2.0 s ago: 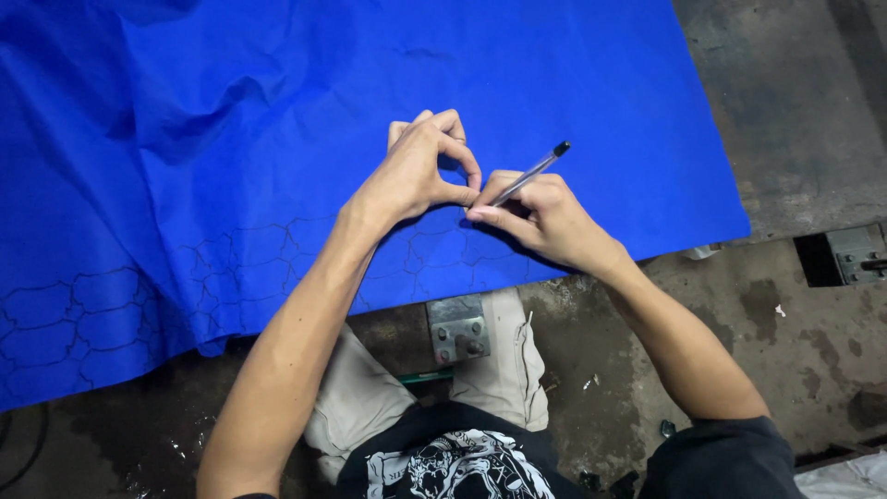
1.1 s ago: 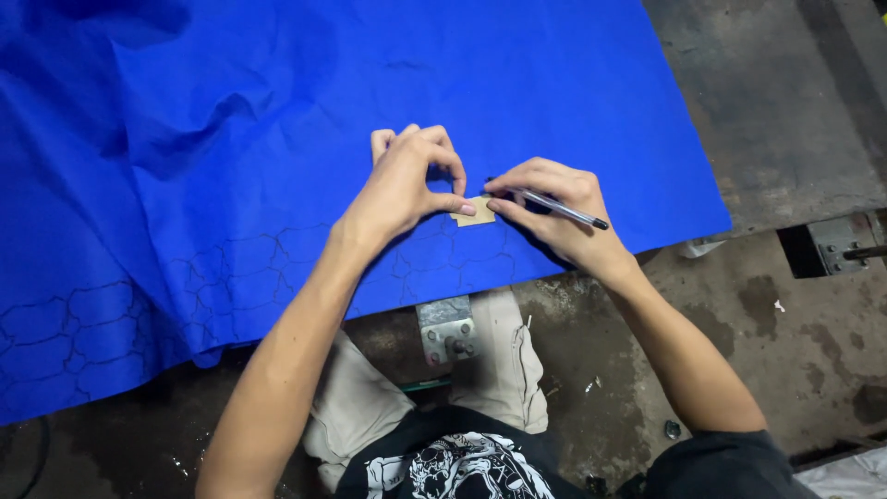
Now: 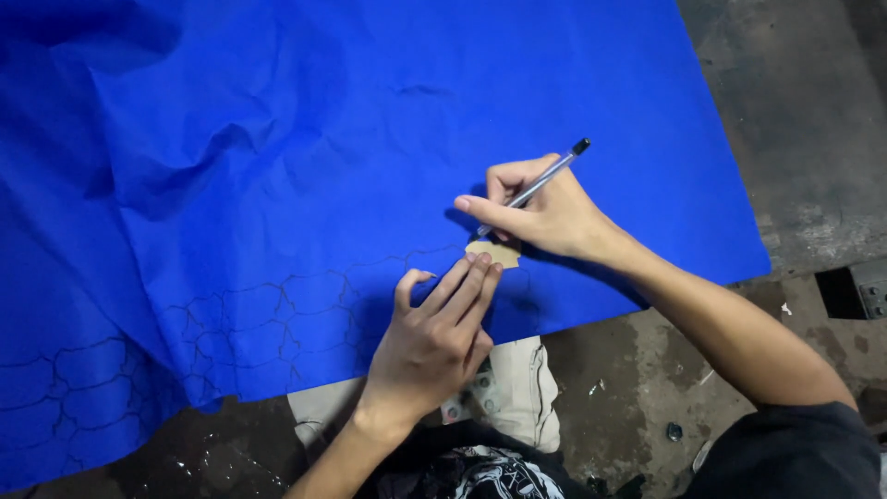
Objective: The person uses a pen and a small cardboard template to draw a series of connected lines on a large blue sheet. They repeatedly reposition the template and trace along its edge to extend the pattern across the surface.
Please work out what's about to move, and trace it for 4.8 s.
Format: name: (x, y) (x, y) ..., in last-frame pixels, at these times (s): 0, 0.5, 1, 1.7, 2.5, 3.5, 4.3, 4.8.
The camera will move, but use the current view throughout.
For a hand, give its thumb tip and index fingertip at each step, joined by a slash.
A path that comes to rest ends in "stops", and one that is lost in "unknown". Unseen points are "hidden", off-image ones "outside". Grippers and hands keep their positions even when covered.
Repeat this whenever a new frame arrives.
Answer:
left hand: (478, 325)/(499, 267) (507, 311)/(497, 263) (492, 303)/(498, 265) stops
right hand: (456, 202)/(504, 225) (447, 210)/(498, 223) (458, 206)/(502, 220) (461, 205)/(503, 217) (445, 216)/(496, 223) (470, 203)/(515, 210) (473, 200)/(518, 214) (481, 208)/(523, 213)

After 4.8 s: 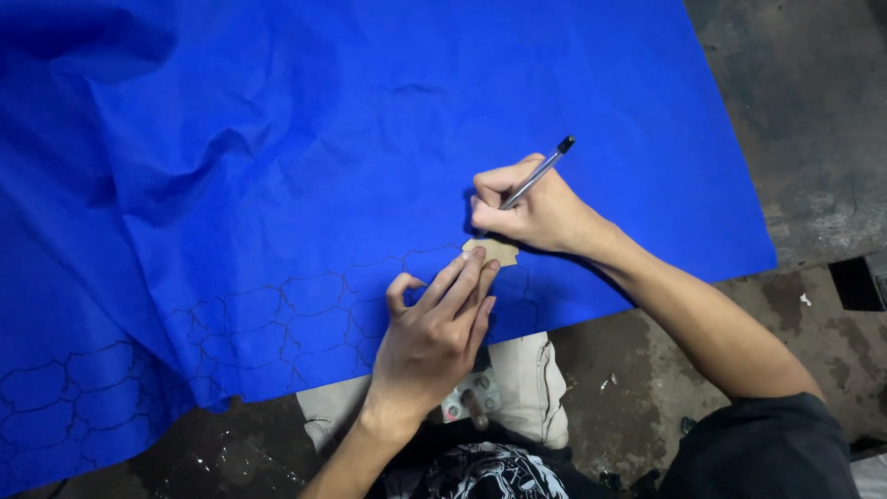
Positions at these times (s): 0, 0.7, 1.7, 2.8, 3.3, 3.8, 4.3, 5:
clear ballpoint pen with black end: (527, 184) (530, 188) (522, 189) (528, 180) (574, 189) (566, 192) (571, 195) (568, 188)
small cardboard template: (491, 254) (491, 253) (492, 256) (496, 256) (502, 255) stops
left hand: (489, 298)/(498, 263) (490, 299)/(499, 263) (491, 300)/(502, 263) (496, 301)/(503, 264) (507, 302)/(511, 265) (511, 295)/(512, 265) stops
right hand: (475, 206)/(517, 210) (478, 202)/(523, 209) (457, 208)/(517, 215) (476, 208)/(518, 223) (514, 191)/(540, 220) (508, 196)/(544, 223) (513, 196)/(547, 222) (515, 195)/(553, 221)

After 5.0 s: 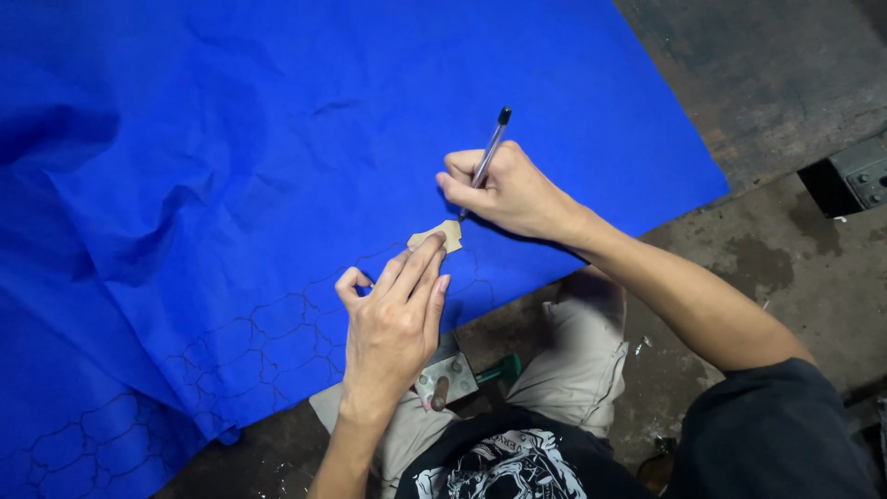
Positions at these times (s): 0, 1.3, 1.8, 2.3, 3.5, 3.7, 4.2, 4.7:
clear ballpoint pen with black end: (485, 162) (496, 162) (499, 162) (519, 147) (485, 178) stops
small cardboard template: (435, 238) (436, 241) (426, 243) (404, 246) (392, 259) (392, 258) (394, 261) (399, 266)
left hand: (448, 276)/(445, 248) (448, 276)/(449, 249) (434, 277)/(442, 249) (409, 274)/(413, 253) (399, 272)/(399, 270) (399, 271)/(398, 267) (400, 273)/(401, 271) (411, 276)/(403, 274)
right hand: (438, 181)/(480, 197) (440, 171)/(473, 195) (444, 175)/(482, 198) (448, 149)/(476, 181) (431, 190)/(472, 208) stops

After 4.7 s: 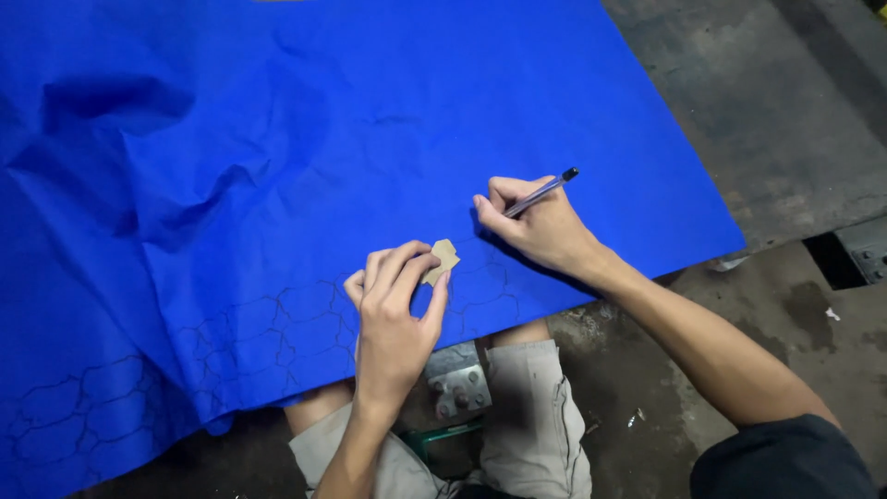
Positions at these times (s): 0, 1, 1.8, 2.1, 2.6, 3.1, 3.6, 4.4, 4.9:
clear ballpoint pen with black end: (531, 200) (548, 198) (547, 202) (547, 203) (547, 202) (551, 204) (486, 208) (496, 195) (496, 199)
small cardboard template: (439, 261) (422, 261) (422, 260) (422, 260) (429, 265) (427, 267) (391, 254) (399, 262) (414, 267)
left hand: (449, 272)/(441, 268) (434, 268)/(424, 264) (431, 269)/(426, 267) (430, 269)/(427, 268) (439, 277)/(434, 274) (435, 279)/(427, 265) (393, 268)/(393, 257) (410, 276)/(407, 259) (423, 284)/(417, 263)
right hand: (471, 201)/(504, 224) (490, 213)/(517, 234) (495, 203)/(534, 225) (494, 207)/(535, 226) (495, 202)/(534, 222) (494, 207)/(518, 232) (426, 234)/(456, 242) (437, 205)/(481, 221) (438, 211)/(472, 228)

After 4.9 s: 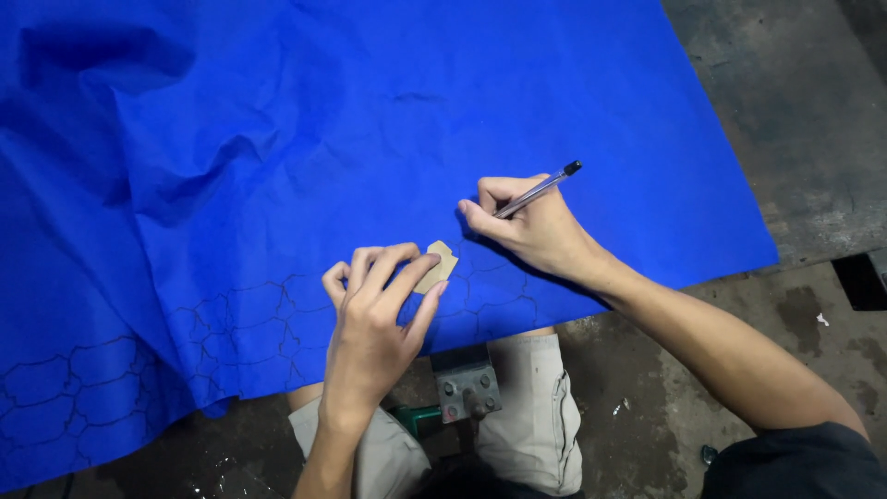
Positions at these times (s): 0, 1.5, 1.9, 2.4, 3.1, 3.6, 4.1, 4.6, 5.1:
clear ballpoint pen with black end: (527, 197) (523, 197) (532, 210) (530, 213) (533, 220) stops
small cardboard template: (435, 266) (452, 270) (459, 266) stops
left hand: (444, 284)/(439, 262) (463, 288)/(453, 265) (467, 280)/(464, 260) (467, 278)/(467, 255) (469, 278)/(470, 255) stops
right hand: (462, 204)/(497, 226) (465, 230)/(463, 221) (485, 241)/(485, 236) (488, 240)/(487, 237) (486, 243)/(489, 243) (492, 246)/(493, 247) (496, 248)/(500, 250) (495, 251)/(503, 250) (494, 247)/(494, 249)

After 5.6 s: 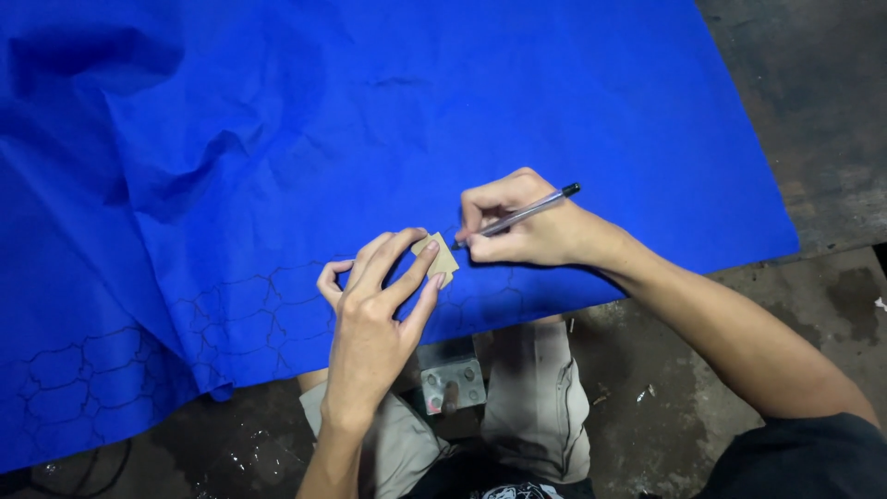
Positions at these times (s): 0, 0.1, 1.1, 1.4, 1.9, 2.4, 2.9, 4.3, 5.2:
clear ballpoint pen with black end: (517, 216) (515, 214) (512, 215) (524, 201) (516, 218) (519, 221) (522, 219) (584, 207) (524, 249)
small cardboard template: (437, 258) (435, 259) (436, 262) (422, 263) (411, 264) (412, 263) (411, 263) (418, 313) (442, 296)
left hand: (439, 277)/(445, 256) (437, 277)/(443, 256) (438, 279)/(442, 257) (430, 279)/(424, 253) (420, 279)/(412, 259) (422, 277)/(411, 257) (421, 277)/(412, 258) (423, 334)/(416, 308) (442, 314)/(445, 287)
right hand: (473, 243)/(471, 246) (475, 246)/(476, 247) (467, 242)/(475, 240) (468, 229)/(473, 225) (468, 248)/(468, 243) (467, 249)/(472, 247) (468, 249)/(474, 249) (522, 221)/(526, 217) (475, 274)/(472, 273)

